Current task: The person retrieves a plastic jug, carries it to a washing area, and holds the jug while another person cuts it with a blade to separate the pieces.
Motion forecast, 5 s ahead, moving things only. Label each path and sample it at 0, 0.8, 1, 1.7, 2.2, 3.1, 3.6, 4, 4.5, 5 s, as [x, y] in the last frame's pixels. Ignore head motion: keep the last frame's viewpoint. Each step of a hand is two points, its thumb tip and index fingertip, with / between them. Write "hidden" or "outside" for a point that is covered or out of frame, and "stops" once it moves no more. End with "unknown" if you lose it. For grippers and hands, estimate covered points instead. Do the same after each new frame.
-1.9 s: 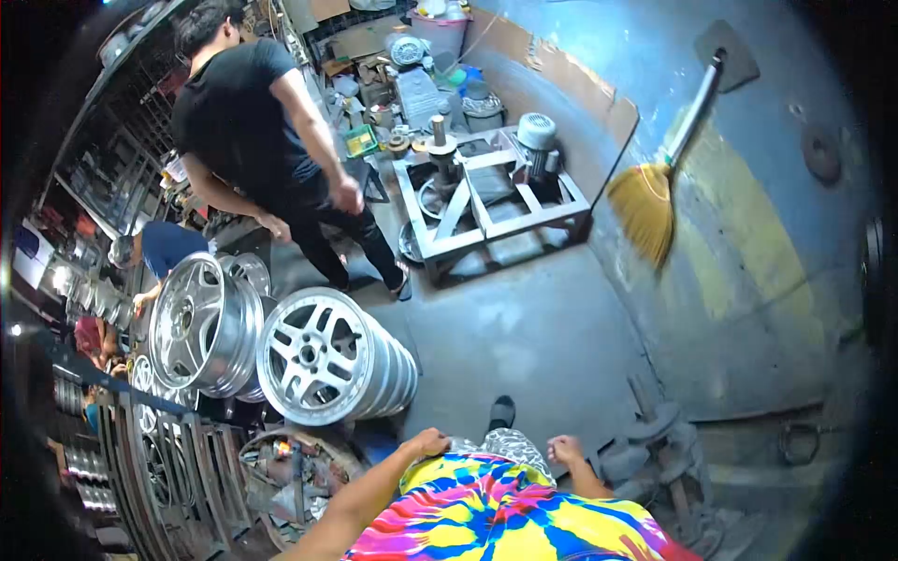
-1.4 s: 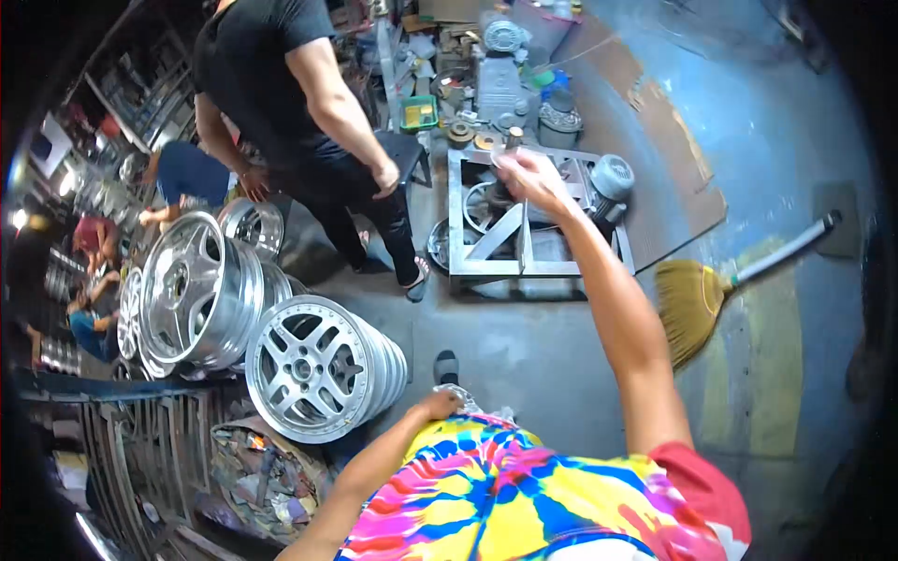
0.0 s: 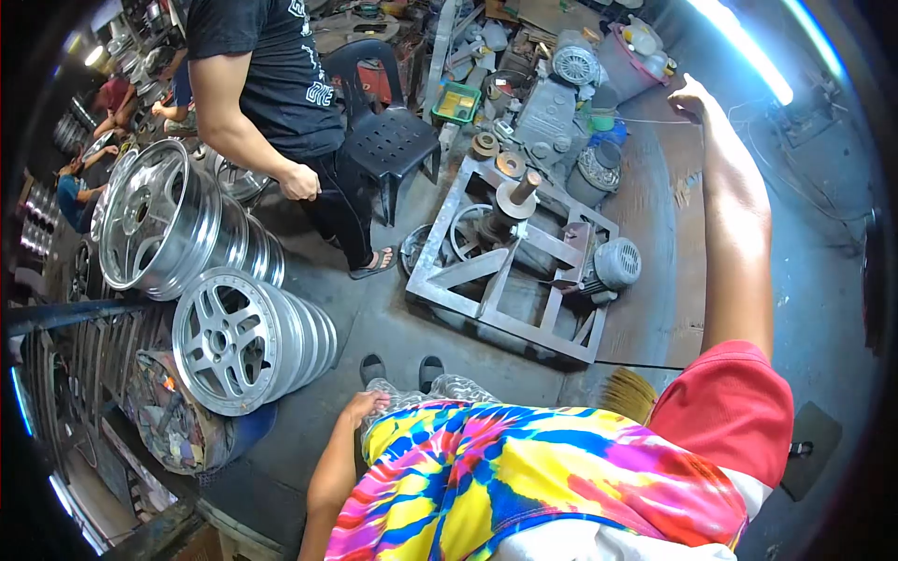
left hand: [379, 393]/[388, 399] [384, 398]/[393, 404] [385, 396]/[395, 402] [395, 394]/[401, 400] [436, 383]/[435, 387] [402, 389]/[409, 396] stops
right hand: [670, 100]/[683, 71] [613, 165]/[616, 163] [515, 310]/[520, 317] [498, 333]/[497, 336] [482, 376]/[484, 378] [483, 369]/[485, 372] [476, 366]/[479, 371] stops

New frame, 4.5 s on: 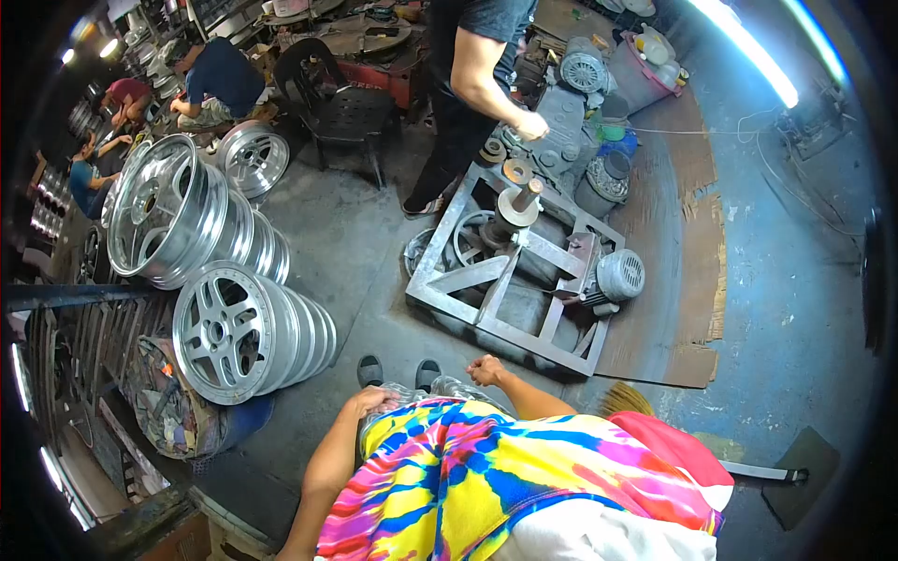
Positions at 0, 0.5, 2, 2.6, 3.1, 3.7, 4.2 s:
right hand: [467, 370]/[471, 374] [467, 370]/[470, 374] [562, 256]/[558, 256] [617, 171]/[616, 175] [673, 137]/[685, 118] [689, 119]/[703, 98] [682, 117]/[693, 100]

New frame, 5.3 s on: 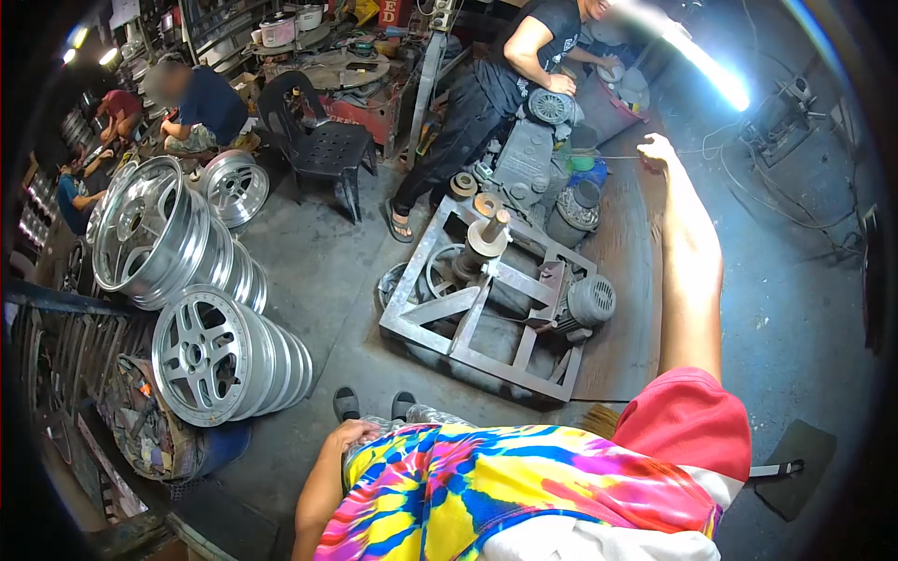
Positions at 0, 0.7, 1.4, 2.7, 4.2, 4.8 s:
white plastic jug: hidden [624, 90] [624, 90] [540, 182] outside hidden
left hand: [374, 426]/[378, 428] [367, 419]/[373, 420] [362, 415]/[369, 416] [402, 384]/[406, 384] outside [123, 550]/outside
right hand: [638, 147]/[644, 135] [631, 141]/[631, 139] [613, 112]/[610, 114] [582, 151]/[582, 145] [164, 509]/[165, 504] [148, 485]/[151, 481]

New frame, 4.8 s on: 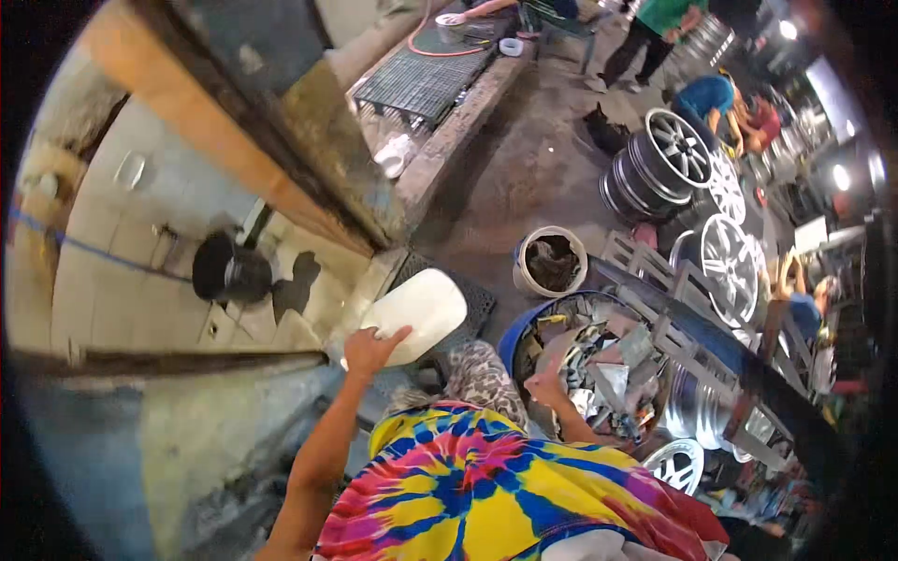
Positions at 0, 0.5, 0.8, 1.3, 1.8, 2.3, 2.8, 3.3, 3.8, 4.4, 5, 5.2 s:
white plastic jug: [411, 317] [492, 125] [523, 88] [542, 58] [593, 55] [569, 19] [518, 9] [492, 6] [466, 35] [449, 50] stops
left hand: [407, 331]/[377, 338] [492, 142]/[467, 143] [524, 97]/[501, 100] [544, 59]/[527, 62] [597, 56]/[582, 60] [573, 17]/[561, 24] [521, 5]/[510, 15] [497, 4]/[495, 11] [473, 32]/[471, 41] [465, 50]/[460, 53] [464, 48]/[454, 53] [463, 47]/[450, 51]
right hand: [526, 381]/[530, 383] [535, 159]/[541, 174] [544, 99]/[551, 109] [588, 91]/[592, 96] [643, 108]/[646, 114] [605, 36]/[608, 41] outside [530, 1]/[532, 3] [499, 25]/[501, 27] [533, 37]/[535, 39] [527, 32]/[530, 34] [528, 30]/[530, 33]

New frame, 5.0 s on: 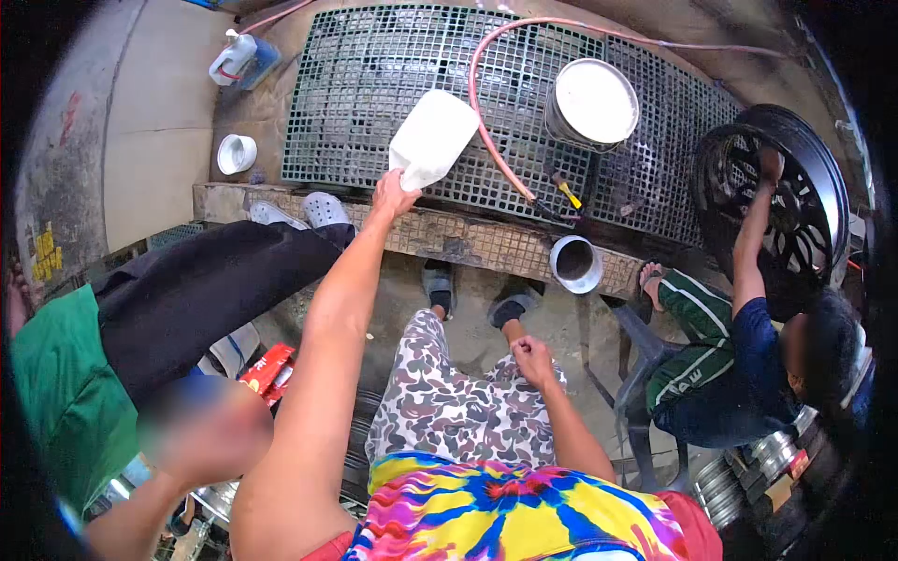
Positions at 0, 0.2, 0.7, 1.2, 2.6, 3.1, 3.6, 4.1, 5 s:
left hand: [417, 190]/[401, 169] [413, 187]/[390, 162] [441, 270]/[424, 257] [351, 423]/[349, 403] [378, 476]/[374, 449] [408, 476]/[415, 462] [417, 469]/[419, 457] [352, 370]/[349, 367] [411, 182]/[392, 177]
right hand: [516, 344]/[518, 346] [519, 347]/[519, 350] [506, 363]/[509, 356] [331, 434]/[300, 415] [484, 410]/[485, 403] [570, 406]/[568, 403] [578, 395]/[574, 391] [590, 308]/[587, 309] [634, 202]/[641, 211]

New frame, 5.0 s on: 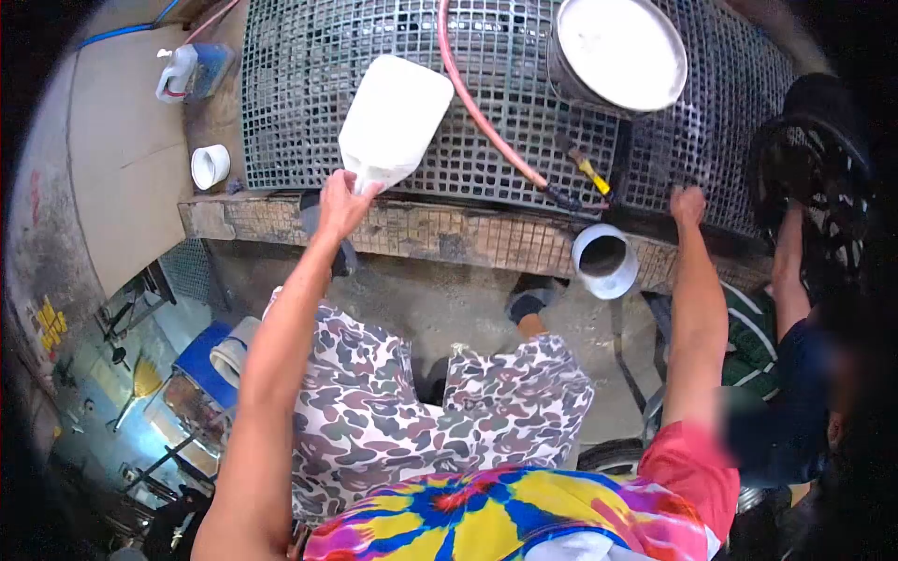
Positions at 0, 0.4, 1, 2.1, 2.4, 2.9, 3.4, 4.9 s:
white plastic jug: [394, 121] [395, 124] [391, 111] [375, 106] [380, 108] [386, 101] [386, 97] [384, 105]
small knife blade: [683, 187] [615, 157] [416, 112] [415, 95] [406, 103] [403, 95] [400, 87] [421, 101]
left hand: [374, 184]/[351, 179] [376, 177]/[354, 161] [391, 127]/[354, 90] [386, 126]/[341, 72] [375, 131]/[356, 75] [383, 123]/[362, 70] [386, 123]/[362, 67] [374, 118]/[365, 75]
right hand: [679, 181]/[687, 192] [527, 170]/[531, 167] [416, 112]/[440, 123] [413, 110]/[434, 118] [404, 113]/[427, 121] [439, 152]/[455, 158] [399, 97]/[423, 109] [417, 119]/[434, 123]

